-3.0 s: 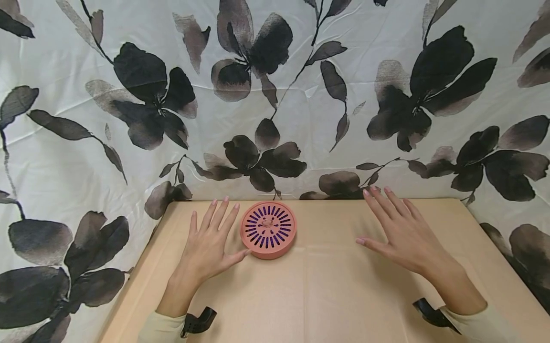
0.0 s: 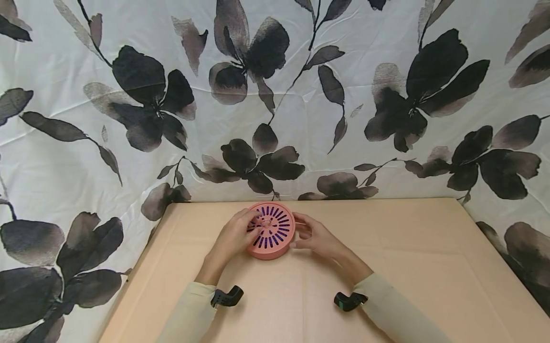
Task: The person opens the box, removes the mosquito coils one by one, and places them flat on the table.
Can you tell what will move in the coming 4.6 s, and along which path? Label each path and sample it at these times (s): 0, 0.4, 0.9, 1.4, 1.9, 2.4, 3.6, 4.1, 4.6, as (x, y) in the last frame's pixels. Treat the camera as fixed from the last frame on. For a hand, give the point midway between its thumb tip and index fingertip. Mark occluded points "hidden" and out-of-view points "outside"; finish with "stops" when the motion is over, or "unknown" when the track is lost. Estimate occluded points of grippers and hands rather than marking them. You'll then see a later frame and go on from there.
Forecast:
pink slotted round lid: (268, 226) (268, 226) (266, 232) (266, 231) (259, 228) (245, 226) (214, 229) (213, 233) (213, 237)
left hand: (258, 223) (261, 223) (259, 228) (261, 227) (252, 221) (237, 220) (201, 225) (202, 228) (203, 233)

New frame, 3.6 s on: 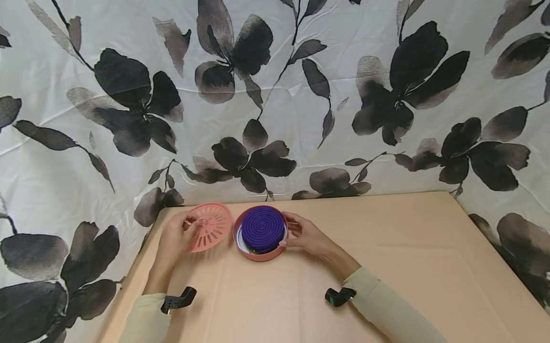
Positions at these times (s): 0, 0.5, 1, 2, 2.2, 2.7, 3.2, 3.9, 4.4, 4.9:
pink slotted round lid: (207, 227) (207, 231) (207, 235) (207, 241) stops
left hand: (195, 223) (196, 226) (197, 230) (215, 228) (225, 227) (237, 227) (243, 231) (243, 236) (247, 230) (248, 231)

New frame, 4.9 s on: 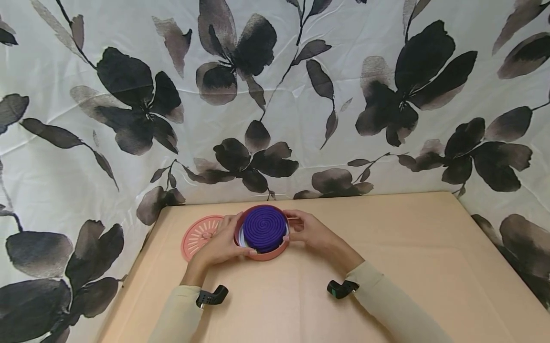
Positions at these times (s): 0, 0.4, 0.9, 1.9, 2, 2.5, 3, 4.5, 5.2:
right hand: (280, 225) (278, 222) (270, 221) (262, 219) (261, 219) (259, 214) (261, 215) (272, 231) (266, 230)

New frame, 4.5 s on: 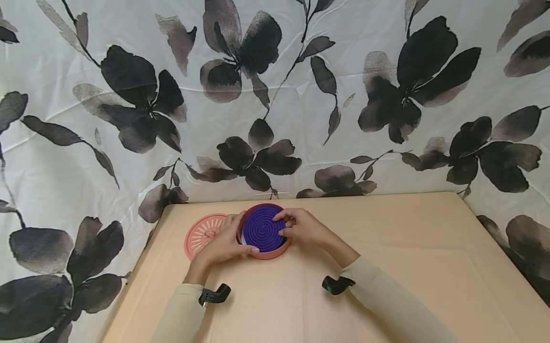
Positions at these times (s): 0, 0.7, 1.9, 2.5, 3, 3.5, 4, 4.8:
purple mosquito coil: (264, 227) (261, 228) (267, 220) (271, 222) (280, 216) (288, 212) (300, 208) (313, 211)
right hand: (275, 229) (269, 228) (274, 214) (280, 213) (289, 208) (298, 204) (311, 200) (324, 204)

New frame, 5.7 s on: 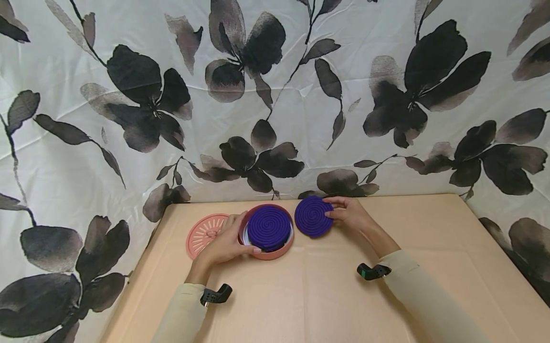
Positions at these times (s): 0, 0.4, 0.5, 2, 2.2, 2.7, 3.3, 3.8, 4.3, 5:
right hand: (323, 208) (322, 209) (323, 209) (310, 210) (303, 210) (289, 211) (276, 219) stops

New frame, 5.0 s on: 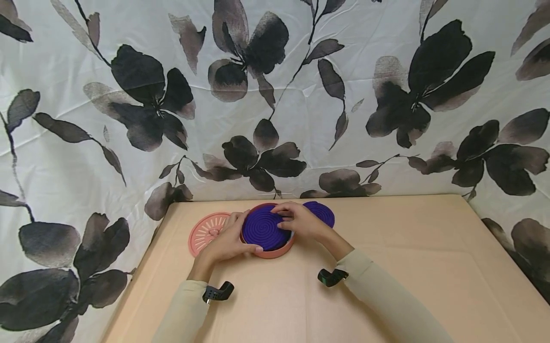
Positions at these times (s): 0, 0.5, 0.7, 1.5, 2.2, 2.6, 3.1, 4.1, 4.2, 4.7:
purple mosquito coil: (264, 227) (263, 227) (263, 227) (265, 228) (268, 229) (272, 227) (277, 224) (308, 218) (312, 218) (325, 215)
right hand: (273, 220) (274, 219) (274, 222) (272, 228) (274, 225) (280, 223) (286, 219) (317, 213) (320, 213) (335, 212)

